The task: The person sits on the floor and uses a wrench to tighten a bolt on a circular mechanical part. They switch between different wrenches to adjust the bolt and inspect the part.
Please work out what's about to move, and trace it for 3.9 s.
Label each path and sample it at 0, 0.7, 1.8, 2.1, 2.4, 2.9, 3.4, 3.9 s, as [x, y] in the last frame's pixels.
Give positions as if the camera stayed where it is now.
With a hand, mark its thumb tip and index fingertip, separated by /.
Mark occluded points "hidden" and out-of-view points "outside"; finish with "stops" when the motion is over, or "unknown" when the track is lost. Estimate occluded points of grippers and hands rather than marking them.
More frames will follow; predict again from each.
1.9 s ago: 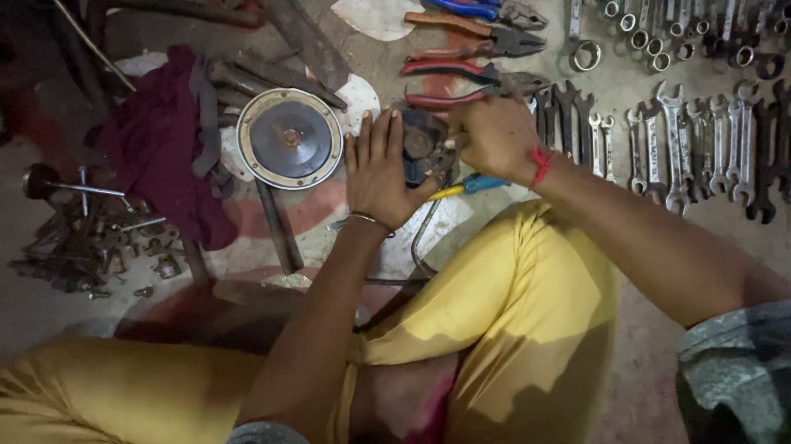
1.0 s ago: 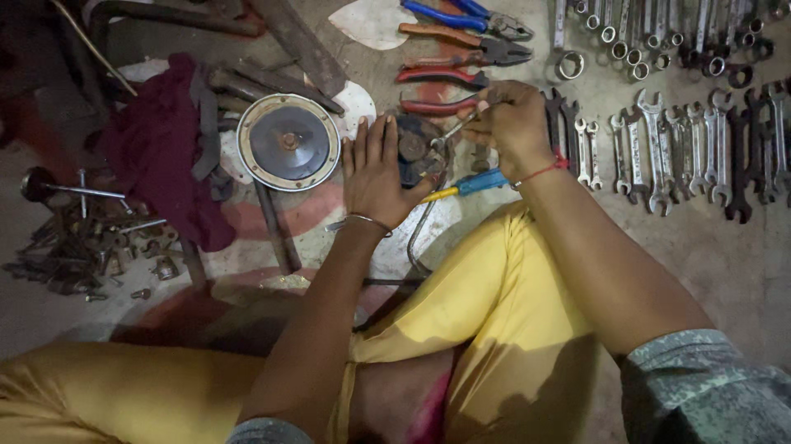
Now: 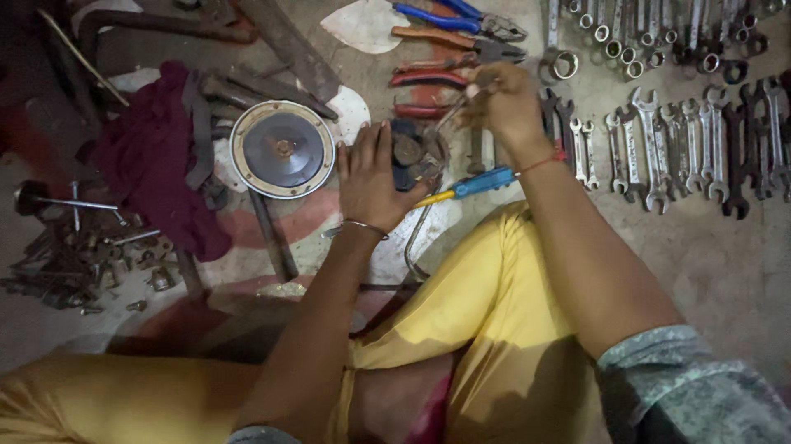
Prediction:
dark round horn housing: [412, 154] [364, 117] [413, 172] stops
small silver open-end wrench: [454, 112] [397, 182] [459, 170] [458, 167] [455, 165] [448, 157] stops
left hand: [427, 186]/[383, 124] [329, 108]/[345, 110] [429, 211]/[408, 146] stops
right hand: [477, 96]/[474, 79] [417, 163]/[430, 168] [473, 168]/[476, 166] [474, 165]/[476, 162] [468, 160]/[470, 156] [456, 146]/[461, 132] [464, 146]/[459, 138] [461, 143]/[452, 133]

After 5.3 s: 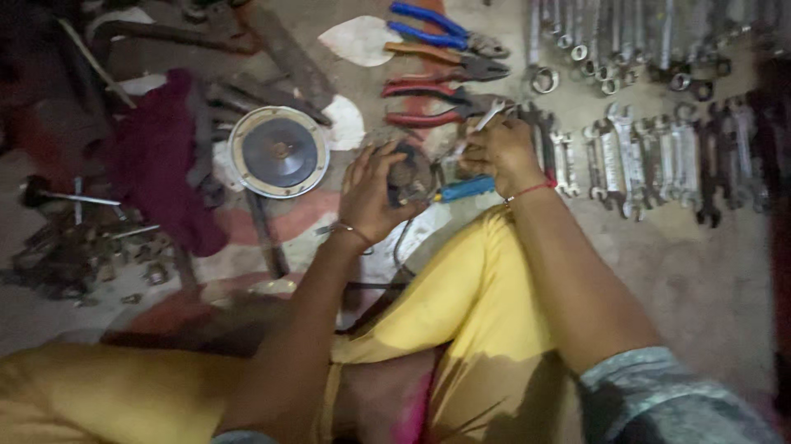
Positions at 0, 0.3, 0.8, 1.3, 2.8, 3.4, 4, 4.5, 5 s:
dark round horn housing: [407, 174] [409, 176] [407, 174] [409, 173] [427, 163] [402, 177] [413, 170] stops
left hand: [424, 208]/[401, 156] [421, 210]/[399, 156] [419, 207]/[399, 155] [419, 208]/[400, 154] [432, 200]/[420, 139] [415, 126]/[388, 124] [403, 197]/[404, 138] [428, 198]/[424, 138] [428, 204]/[411, 140]
right hand: [481, 130]/[475, 130] [508, 153]/[511, 156] [570, 172]/[582, 173] [579, 159]/[579, 155] [579, 150]/[577, 161] [581, 107]/[588, 103] [630, 57]/[629, 54] [631, 66]/[655, 68] [609, 109]/[600, 105]

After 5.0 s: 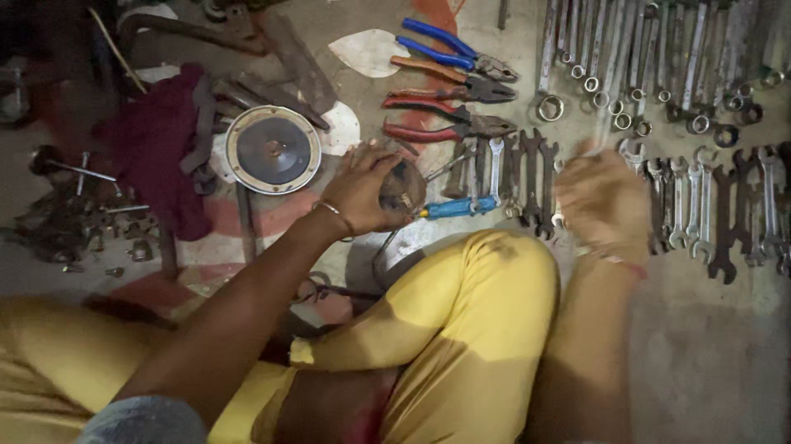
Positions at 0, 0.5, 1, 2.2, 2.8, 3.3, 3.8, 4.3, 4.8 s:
dark round horn housing: [398, 186] [368, 213] [353, 209] [373, 198] [365, 201] [364, 205] [374, 198] stops
long silver ring spanner: [611, 105] [318, 175] [431, 220] [464, 200] [438, 176] [458, 212] [462, 203] [453, 162] [465, 203]
left hand: [406, 224]/[397, 156] [330, 165]/[346, 160] [340, 181]/[340, 168] [370, 230]/[360, 179] [390, 203]/[399, 201] [374, 229]/[355, 169] [380, 235]/[358, 179] stops
right hand: [601, 152]/[594, 146] [345, 266]/[330, 233] [412, 222]/[389, 208] [413, 207]/[403, 199] [514, 144]/[499, 129] [405, 205]/[406, 196] [414, 206]/[414, 199] [411, 191]/[413, 188] [429, 217]/[414, 205]

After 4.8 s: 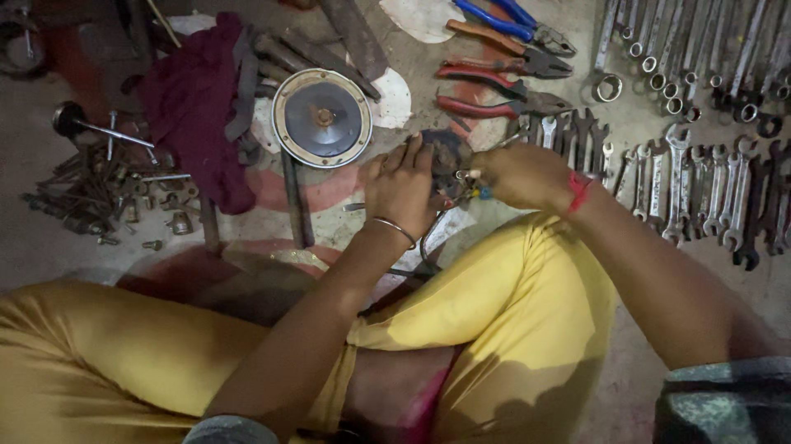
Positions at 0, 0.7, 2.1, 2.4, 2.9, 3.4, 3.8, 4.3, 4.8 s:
long silver ring spanner: [531, 174] [496, 121] [536, 148] [530, 156] [497, 122] [489, 70] [534, 157] [535, 158] [468, 103]
right hand: [493, 188]/[474, 176] [482, 151]/[472, 131] [506, 155]/[524, 143] [503, 160]/[518, 148] [490, 135]/[490, 109] [474, 96]/[473, 79] [504, 158]/[516, 148] [503, 163]/[513, 152] [469, 129]/[455, 115]

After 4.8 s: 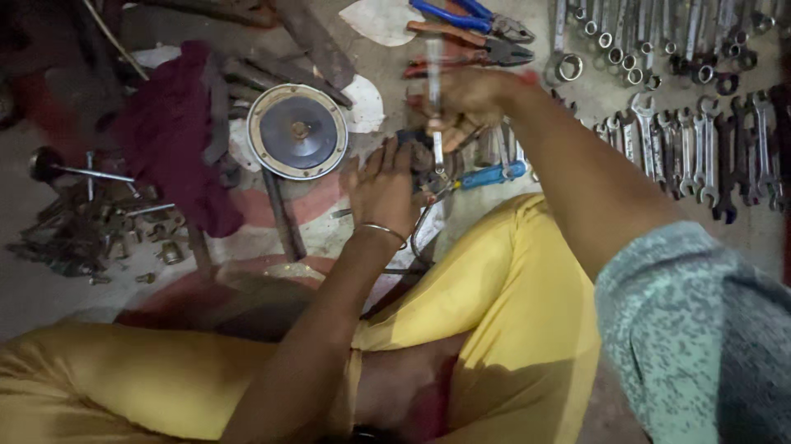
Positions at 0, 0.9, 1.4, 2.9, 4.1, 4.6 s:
long silver ring spanner: [435, 101] [507, 141] [438, 99] [408, 116] [478, 118] [478, 118]
right hand: [440, 126]/[424, 114] [482, 147]/[488, 137] [445, 116]/[418, 90] [432, 129]/[418, 127] [440, 169]/[446, 161] [438, 171]/[446, 157]

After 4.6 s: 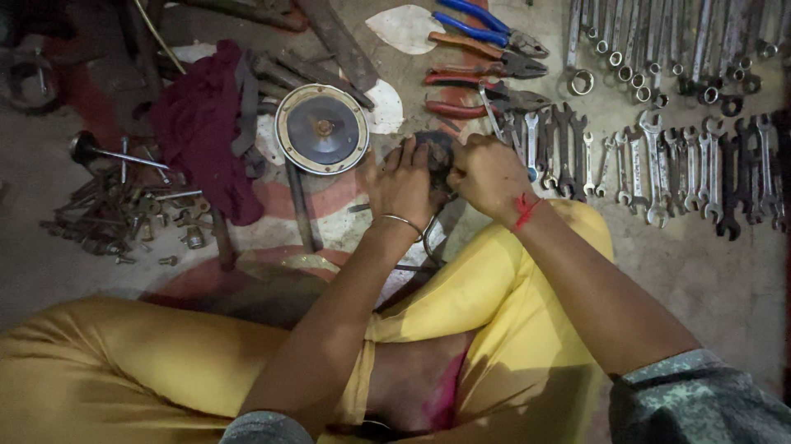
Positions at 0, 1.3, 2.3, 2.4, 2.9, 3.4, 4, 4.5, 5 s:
right hand: [454, 174]/[463, 161] [455, 172]/[463, 165] [458, 176]/[465, 169] [458, 175]/[467, 169] [466, 178]/[459, 168] [492, 150]/[488, 142] [460, 176]/[464, 168] [457, 179]/[461, 168] [500, 149]/[506, 152]

